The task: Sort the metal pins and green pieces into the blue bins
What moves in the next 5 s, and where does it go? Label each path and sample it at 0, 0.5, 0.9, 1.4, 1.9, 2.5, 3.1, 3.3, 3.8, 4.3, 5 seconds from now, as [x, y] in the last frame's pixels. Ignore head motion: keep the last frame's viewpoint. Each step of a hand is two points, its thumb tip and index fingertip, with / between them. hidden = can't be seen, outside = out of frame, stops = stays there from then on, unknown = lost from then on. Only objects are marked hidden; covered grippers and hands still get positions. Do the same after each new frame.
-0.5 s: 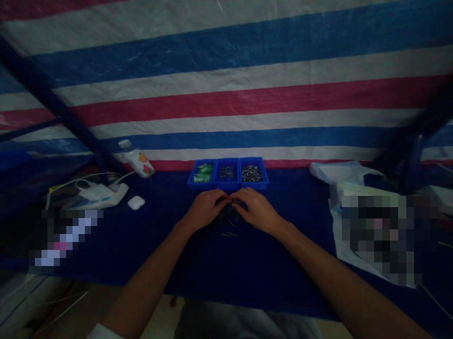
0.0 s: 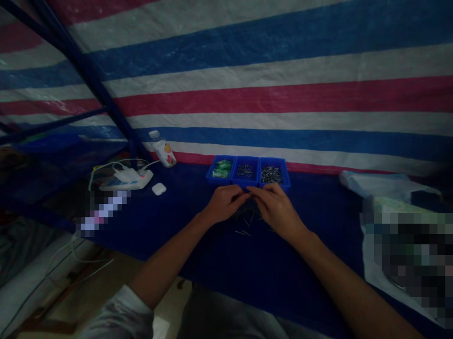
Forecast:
metal pin: [248, 192] [279, 177] [280, 174] hidden hidden hidden hidden hidden hidden hidden hidden
metal pin: hidden hidden hidden hidden hidden [256, 197] [273, 186] [287, 174] [280, 169] [278, 171] [282, 167]
left hand: [248, 194]/[242, 202] [247, 195]/[242, 202] [247, 195]/[243, 200] [246, 209]/[246, 209] [246, 208]/[248, 209] stops
right hand: [255, 197]/[245, 188] [280, 174]/[279, 178] [279, 177]/[277, 186] [264, 210]/[256, 207] [269, 206]/[255, 201] [261, 199]/[259, 196] [273, 185]/[272, 190] [287, 177]/[282, 173] [281, 175]/[279, 170] [279, 176]/[279, 168] [283, 171]/[282, 165]

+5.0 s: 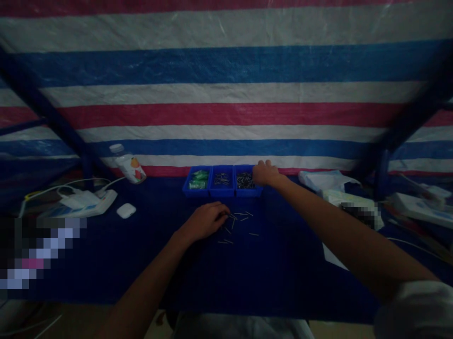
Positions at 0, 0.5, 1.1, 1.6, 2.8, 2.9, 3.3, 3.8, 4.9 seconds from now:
metal pin: [253, 173] [227, 164] hidden hidden hidden hidden hidden hidden hidden
left hand: [224, 217]/[229, 215] [223, 220]/[230, 216] [225, 217]/[226, 215] [223, 208]/[222, 206] [221, 217]/[225, 213] [222, 217]/[226, 213] [228, 216]/[229, 212] [228, 216]/[229, 211] [229, 220]/[228, 218]
right hand: [254, 177]/[253, 171] [230, 165]/[228, 166] [233, 214]/[232, 213] [229, 204]/[230, 209] [243, 212]/[233, 210] [244, 213]/[233, 209] [244, 211]/[238, 209] [245, 212]/[233, 209] [239, 218]/[233, 217]

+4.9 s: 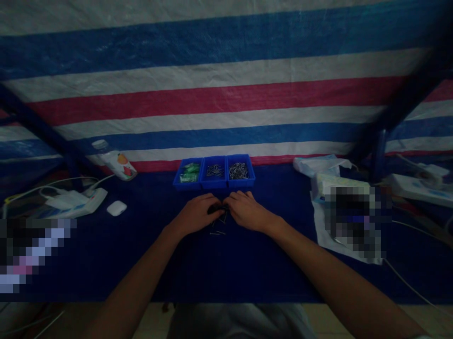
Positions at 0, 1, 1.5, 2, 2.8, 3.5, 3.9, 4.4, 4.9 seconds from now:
metal pin: hidden [222, 194] [213, 190] hidden hidden hidden hidden hidden hidden
metal pin: hidden hidden hidden hidden hidden [224, 194] [237, 183] [229, 190] [215, 170]
left hand: [222, 211]/[221, 209] [219, 198]/[221, 196] [211, 192]/[212, 190] [211, 205]/[210, 206] [214, 210]/[215, 207] [213, 213]/[220, 210] stops
right hand: [233, 208]/[227, 207] [223, 191]/[228, 202] [223, 192]/[221, 192] [308, 233]/[312, 222] [231, 209]/[229, 208] [227, 197]/[226, 195] [240, 182]/[239, 180] [227, 188]/[236, 201] [217, 170]/[221, 181]

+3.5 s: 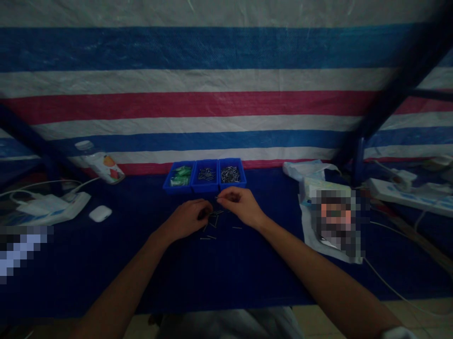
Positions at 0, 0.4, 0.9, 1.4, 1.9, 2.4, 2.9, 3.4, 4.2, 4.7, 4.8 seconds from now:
metal pin: [216, 198] [229, 186] [221, 194] [207, 173] hidden hidden hidden hidden hidden hidden hidden
left hand: [205, 216]/[211, 214] [207, 214]/[212, 210] [205, 214]/[212, 209] [205, 214]/[211, 211] [204, 207]/[205, 202] [208, 206]/[203, 202] [192, 184]/[190, 186] [196, 212]/[198, 203] [215, 223]/[218, 203] [206, 205]/[211, 201] [206, 207]/[210, 203]
right hand: [218, 201]/[218, 199] [231, 186]/[230, 184] [219, 192]/[228, 205] [209, 174]/[213, 184] [215, 202]/[213, 199] [211, 203]/[207, 202] [215, 186]/[219, 199] [217, 213]/[215, 200] [217, 224]/[216, 203] [222, 219]/[213, 208] [224, 219]/[213, 212]

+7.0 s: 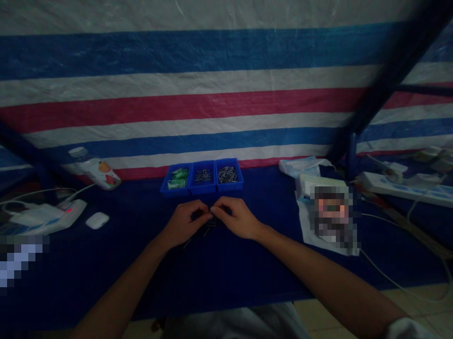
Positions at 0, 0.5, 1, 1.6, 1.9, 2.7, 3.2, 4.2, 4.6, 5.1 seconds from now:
metal pin: [210, 211] [212, 206] [209, 185] hidden hidden hidden hidden hidden hidden hidden
metal pin: [187, 243] [187, 243] [187, 243] [189, 229] [197, 201] [187, 186] hidden hidden hidden hidden
left hand: [211, 213]/[207, 217] [201, 204]/[204, 203] [189, 197]/[190, 199] [182, 240]/[192, 232] [194, 214]/[196, 209] [190, 188]/[190, 185] [199, 218]/[198, 217] [210, 210]/[208, 213] [210, 207]/[210, 211] [210, 204]/[208, 211]
right hand: [212, 208]/[213, 215] [215, 206]/[214, 206] [210, 187]/[207, 189] [210, 223]/[208, 221] [206, 197]/[207, 202] [215, 189]/[215, 192] [225, 209]/[210, 207] [217, 205]/[214, 207] [217, 202]/[214, 204] [215, 208]/[206, 205]

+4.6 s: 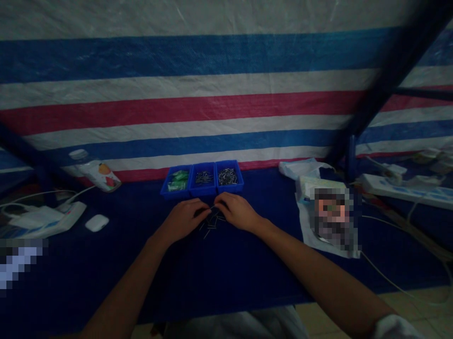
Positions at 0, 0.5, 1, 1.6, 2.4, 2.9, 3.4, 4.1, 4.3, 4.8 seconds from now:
metal pin: hidden hidden hidden hidden hidden hidden [210, 209] [208, 203] [191, 188] hidden
left hand: [210, 210]/[210, 213] [211, 206]/[208, 214] [203, 197]/[201, 201] [202, 198]/[202, 201] [206, 218]/[205, 216] [208, 220]/[211, 222] [212, 207]/[211, 215] [206, 200]/[206, 207] [190, 188]/[194, 189] [203, 207]/[203, 208]
right hand: [217, 205]/[214, 206] [215, 211]/[206, 208] [219, 198]/[209, 198] [215, 197]/[217, 203] [217, 217]/[215, 214] [218, 214]/[218, 215] [211, 213]/[209, 211] [211, 203]/[211, 206] [213, 195]/[220, 208] [215, 209]/[214, 207]

